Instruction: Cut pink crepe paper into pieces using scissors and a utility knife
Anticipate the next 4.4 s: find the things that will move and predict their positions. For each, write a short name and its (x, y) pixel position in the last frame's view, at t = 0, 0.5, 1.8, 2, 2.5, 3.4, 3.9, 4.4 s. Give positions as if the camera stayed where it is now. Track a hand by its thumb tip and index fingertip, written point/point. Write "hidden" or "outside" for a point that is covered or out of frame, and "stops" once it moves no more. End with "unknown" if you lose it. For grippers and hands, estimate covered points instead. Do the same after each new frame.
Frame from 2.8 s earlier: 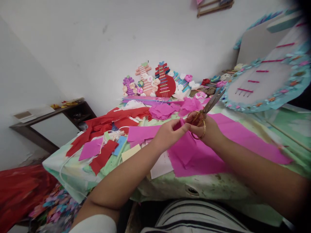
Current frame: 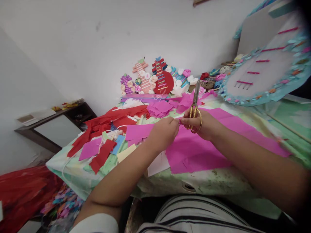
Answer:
gold-handled scissors: (194, 107) (189, 115) (193, 113) (198, 105) (200, 104) (196, 107) (202, 104) (201, 104)
small pink crepe paper piece: (181, 137) (173, 127) (179, 120) (180, 120) (180, 121) (177, 123) (181, 121) (179, 124)
left hand: (178, 126)/(179, 128) (173, 111)/(173, 114) (184, 106)/(183, 107) (182, 111)/(182, 105) (182, 114)/(181, 104) (176, 116)/(174, 104) (181, 111)/(181, 111) unknown
right hand: (181, 122)/(186, 119) (180, 120)/(190, 123) (185, 113)/(195, 121) (189, 107)/(195, 116) (185, 116)/(192, 114) (183, 116)/(189, 116) (184, 115)/(193, 112) (183, 116)/(193, 114)

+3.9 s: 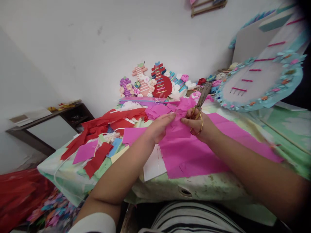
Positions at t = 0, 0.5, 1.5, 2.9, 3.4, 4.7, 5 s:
gold-handled scissors: (199, 109) (198, 109) (200, 108) (203, 106) (206, 103) hidden (204, 113)
small pink crepe paper piece: (178, 126) (176, 128) (177, 127) (175, 121) (176, 123) (162, 124) (164, 122)
right hand: (181, 120)/(190, 117) (181, 120)/(190, 118) (183, 116)/(190, 117) (182, 116)/(192, 116) (186, 112)/(194, 113) unknown

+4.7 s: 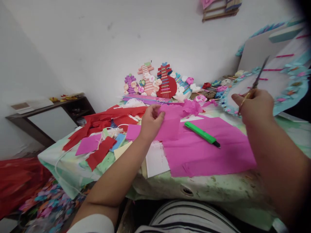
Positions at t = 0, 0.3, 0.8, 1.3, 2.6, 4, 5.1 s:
gold-handled scissors: hidden (211, 116) (203, 115) (203, 115) (206, 116) (204, 121) (197, 120)
small pink crepe paper piece: (169, 123) (171, 121) (172, 127) (173, 127) (175, 128) (172, 130) (174, 132)
left hand: (164, 113)/(161, 108) (166, 113)/(164, 106) (167, 115)/(165, 104) (168, 114)/(165, 102) (171, 115)/(168, 103) (169, 113)/(169, 113) (171, 113)/(171, 116)

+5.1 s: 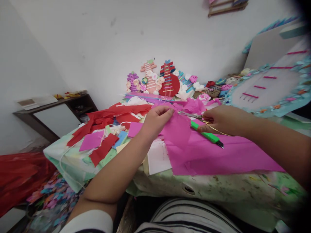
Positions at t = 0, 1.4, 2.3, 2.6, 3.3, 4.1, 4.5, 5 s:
gold-handled scissors: (201, 118) (201, 121) (205, 125) (202, 125) (198, 128) (201, 131) (203, 131) (203, 133)
small pink crepe paper piece: (177, 129) (183, 138) (178, 137) (181, 138) (185, 140) (187, 147) stops
left hand: (174, 111)/(174, 114) (178, 119)/(177, 119) (172, 115)/(170, 116) (177, 117)/(175, 119) (183, 123)/(182, 123) (188, 128)/(184, 127) (185, 130)/(185, 128) (185, 132)/(177, 130)
right hand: (195, 129)/(213, 126) (197, 133)/(213, 128) (201, 135)/(215, 132) (198, 134)/(212, 132) (194, 137)/(207, 135) (197, 141)/(212, 137) (200, 142)/(216, 138) (200, 143)/(216, 140)

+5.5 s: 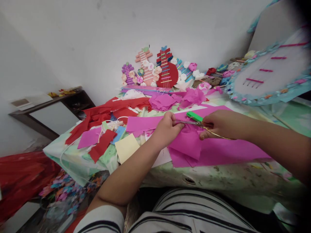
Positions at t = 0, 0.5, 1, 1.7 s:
gold-handled scissors: (201, 124) (204, 124) (209, 113) (218, 94)
small pink crepe paper piece: (186, 141) (187, 141) (187, 137) (186, 129)
left hand: (183, 125)/(174, 122) (185, 124)/(176, 120) (187, 119)/(184, 118) (183, 115)/(181, 110)

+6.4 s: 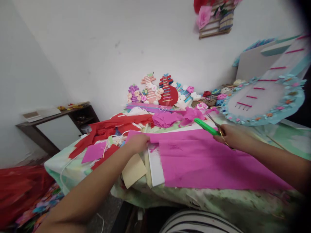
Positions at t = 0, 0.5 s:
large pink crepe paper sheet: (207, 159) (189, 154)
left hand: (147, 142)/(146, 143) (138, 141)/(138, 141)

